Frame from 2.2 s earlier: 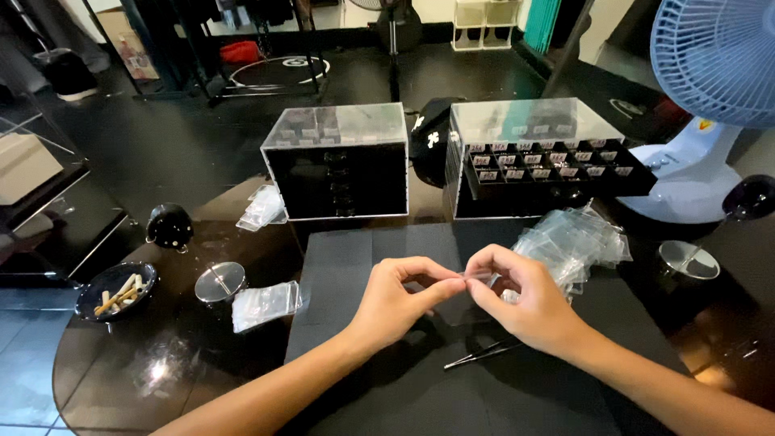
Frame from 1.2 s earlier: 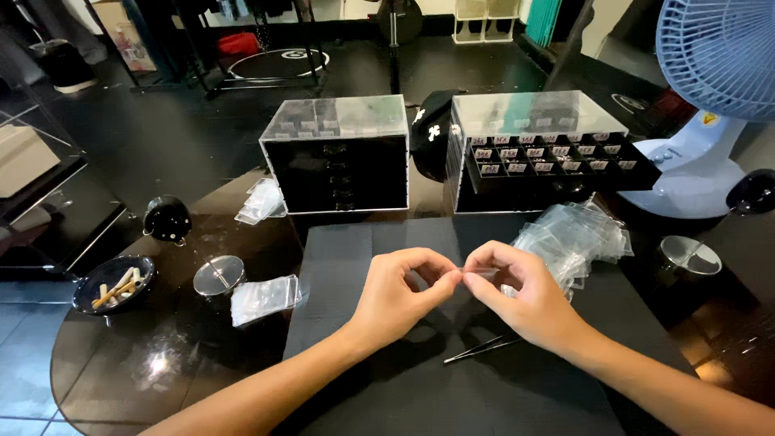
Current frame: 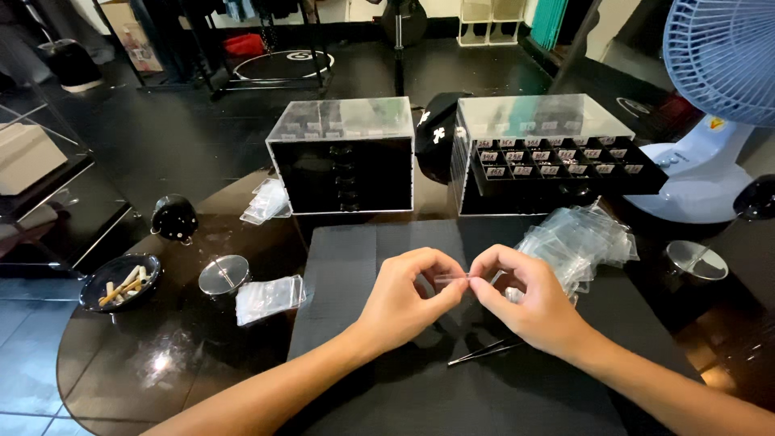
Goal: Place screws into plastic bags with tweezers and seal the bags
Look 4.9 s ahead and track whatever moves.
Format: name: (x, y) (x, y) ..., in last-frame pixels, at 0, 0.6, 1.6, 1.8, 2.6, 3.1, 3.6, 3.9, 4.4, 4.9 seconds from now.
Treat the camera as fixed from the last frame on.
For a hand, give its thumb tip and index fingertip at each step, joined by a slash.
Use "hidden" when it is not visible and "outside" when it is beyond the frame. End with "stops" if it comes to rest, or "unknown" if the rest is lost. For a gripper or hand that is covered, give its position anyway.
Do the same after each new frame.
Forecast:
small clear zip bag: (458, 292) (466, 296) (521, 289) hidden hidden hidden hidden hidden hidden hidden
small clear zip bag: hidden hidden hidden (269, 298) (453, 242) (459, 260) (467, 284) (459, 293) (453, 293) (459, 284)
left hand: (464, 284)/(462, 280) (461, 273)/(461, 273) (266, 308)/(265, 284) (263, 312)/(269, 295) (448, 246)/(435, 243) (461, 271)/(442, 248) (462, 274)/(468, 269) (464, 274)/(460, 280) (458, 271)/(459, 278) (474, 312)/(465, 272)
right hand: (473, 283)/(470, 283) (481, 274)/(477, 273) (504, 278)/(491, 257) (502, 282)/(491, 265) (473, 290)/(469, 261) (491, 254)/(480, 249) (473, 276)/(466, 265) (473, 282)/(468, 280) (473, 286)/(470, 277) (472, 284)/(481, 295)

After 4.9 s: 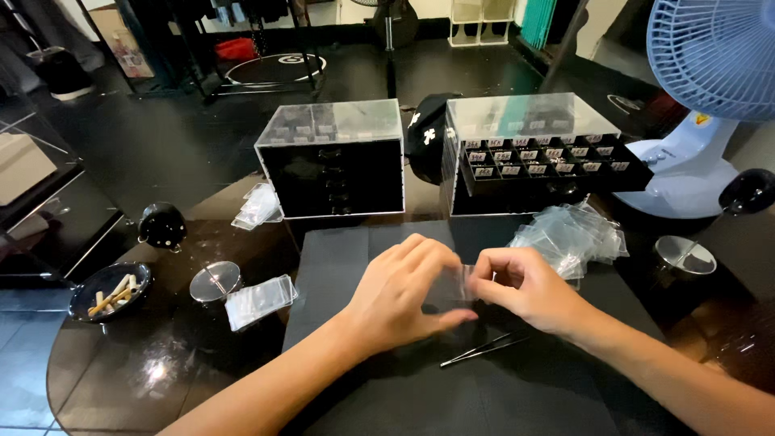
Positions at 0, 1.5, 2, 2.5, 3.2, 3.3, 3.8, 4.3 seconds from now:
small clear zip bag: (451, 286) (422, 262) (396, 228) (407, 243) (411, 249) (411, 249) (420, 254) (445, 277)
metal tweezers: (480, 350) (532, 236) (616, 150) (617, 149) (614, 152) (620, 148) (617, 153) (499, 235)
tiny metal screw: hidden hidden hidden hidden hidden hidden (555, 179) (462, 264)
left hand: (466, 314)/(456, 275) (435, 264)/(425, 249) (405, 239)/(400, 222) (417, 254)/(410, 229) (424, 261)/(415, 238) (423, 262)/(415, 239) (433, 266)/(423, 243) (459, 293)/(447, 262)
right hand: (464, 286)/(474, 296) (539, 229)/(533, 228) (630, 140)/(634, 142) (620, 144)/(623, 145) (613, 150)/(616, 148) (621, 143)/(625, 145) (638, 142)/(642, 145) (502, 234)/(504, 224)

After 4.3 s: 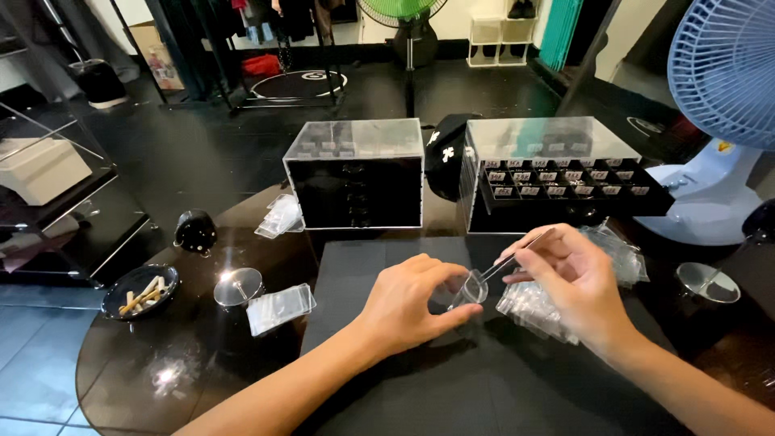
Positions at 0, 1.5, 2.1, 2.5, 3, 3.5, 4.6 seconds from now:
small clear zip bag: (463, 292) (470, 318) (473, 320) (472, 314) (474, 315) (477, 308) (533, 307)
metal tweezers: (517, 253) (483, 371) stops
left hand: (476, 309)/(465, 277) (474, 292)/(473, 288) (473, 298)/(475, 296) (474, 301)/(469, 304) (473, 298)/(470, 302) (468, 289)/(469, 287) (284, 319)/(286, 290)
right hand: (521, 252)/(522, 243) (483, 295)/(480, 294) (479, 300)/(480, 301) (481, 299)/(480, 304) (480, 298)/(478, 303) (491, 288)/(485, 286) (519, 274)/(512, 264)

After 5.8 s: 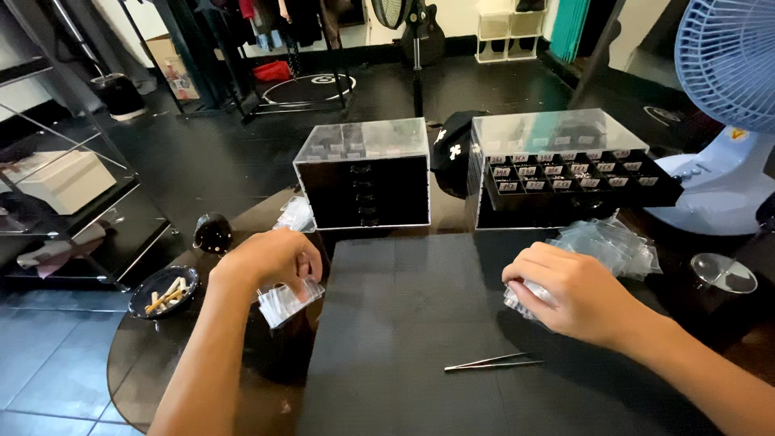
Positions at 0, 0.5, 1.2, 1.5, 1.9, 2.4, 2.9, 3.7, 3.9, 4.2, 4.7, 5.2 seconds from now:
small clear zip bag: (291, 299) (289, 300) (455, 260) (484, 262) (487, 284) (481, 293) (482, 297) (469, 279) (463, 274) (447, 258) (446, 263) (430, 249)
metal tweezers: (492, 363) (492, 363) (492, 363) (492, 363) (492, 363) (492, 363) (492, 363) (492, 363) (492, 363) (482, 363) (534, 256) (647, 156)
left hand: (298, 301)/(315, 280) (298, 305)/(303, 286) (437, 246)/(441, 232) (477, 260)/(469, 252) (485, 284)/(491, 263) (473, 273)/(482, 277) (483, 284)/(475, 289) (485, 295)/(485, 253) (480, 284)/(478, 258) (463, 268)/(457, 244) (465, 273)/(460, 248) (447, 254)/(440, 233)
right hand: (515, 285)/(513, 289) (513, 286)/(513, 290) (494, 292)/(486, 262) (505, 267)/(501, 259) (496, 273)/(491, 267) (489, 287)/(484, 284) (488, 293)/(483, 290) (495, 283)/(493, 272) (504, 271)/(494, 270) (483, 361)/(482, 346) (538, 270)/(533, 263) (633, 171)/(638, 155)

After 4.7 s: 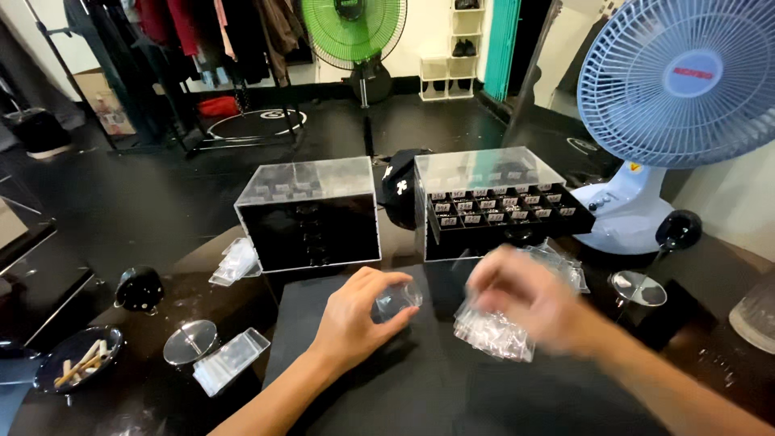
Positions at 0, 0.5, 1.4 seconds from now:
small clear zip bag: (396, 299) (380, 286) (387, 293)
metal tweezers: (477, 286) (564, 190) (564, 194)
left hand: (415, 308)/(408, 283) (396, 290)/(389, 269) (404, 300)/(397, 277)
right hand: (480, 301)/(475, 295) (553, 204)/(555, 190) (554, 200)/(558, 195)

